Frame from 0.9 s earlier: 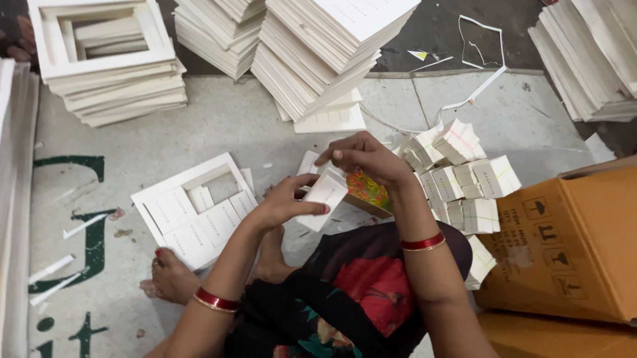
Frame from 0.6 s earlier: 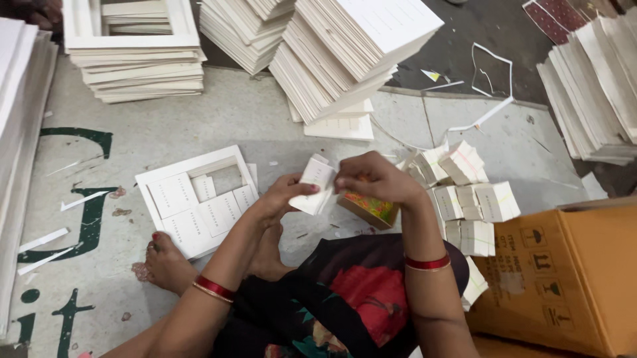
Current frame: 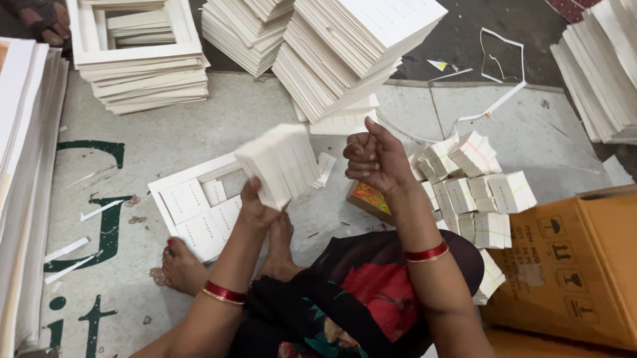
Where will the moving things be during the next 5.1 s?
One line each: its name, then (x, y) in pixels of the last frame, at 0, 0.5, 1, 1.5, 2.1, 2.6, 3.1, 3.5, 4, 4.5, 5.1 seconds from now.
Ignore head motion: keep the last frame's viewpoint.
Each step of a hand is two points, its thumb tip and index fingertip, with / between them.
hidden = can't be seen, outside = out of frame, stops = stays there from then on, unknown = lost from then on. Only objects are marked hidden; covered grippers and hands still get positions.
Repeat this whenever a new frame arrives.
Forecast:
stack of white cards: (279, 165) (341, 208) (278, 188) (337, 204) (336, 199) (325, 207) (315, 210) (296, 203) (281, 192) (323, 218) (337, 197)
yellow-green rubber band: hidden hidden (334, 180) (329, 197) (331, 191) (341, 209) (321, 215) (338, 188) (337, 164) (348, 172) (331, 185)
left hand: (260, 181)/(286, 147) (327, 234)/(340, 182) (252, 201)/(289, 161) (338, 231)/(339, 176) (339, 224)/(332, 172) (309, 222)/(331, 176) (293, 225)/(330, 178) (276, 221)/(303, 176) (254, 220)/(303, 153) (309, 243)/(334, 182) (339, 221)/(331, 169)
right hand: (375, 117)/(362, 152) (370, 143)/(352, 141) (357, 183)/(358, 177) (339, 175)/(340, 173) (330, 171)/(335, 175) (358, 154)/(354, 166) (429, 214)/(389, 214) (342, 179)/(348, 183) (349, 173)/(343, 180) (343, 173)/(339, 176) (344, 170)/(346, 175)

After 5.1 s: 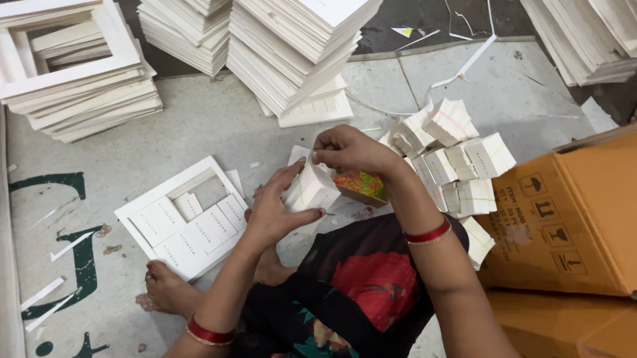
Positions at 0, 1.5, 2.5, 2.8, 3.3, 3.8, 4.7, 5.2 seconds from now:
stack of white cards: (312, 190) (299, 158) (275, 161) (284, 188) (280, 208) (278, 205) (282, 169) (453, 111)
left hand: (318, 214)/(302, 161) (316, 179)/(283, 142) (286, 190)/(258, 137) (291, 214)/(267, 162) (268, 199)/(263, 185) (258, 186)/(267, 185) (235, 166)/(264, 157) (209, 165)/(219, 159)
right hand: (314, 161)/(318, 165) (315, 167)/(316, 159) (290, 191)/(301, 129) (290, 209)/(289, 168) (283, 230)/(294, 187) (281, 230)/(288, 187) (283, 190)/(303, 156) (435, 116)/(476, 102)

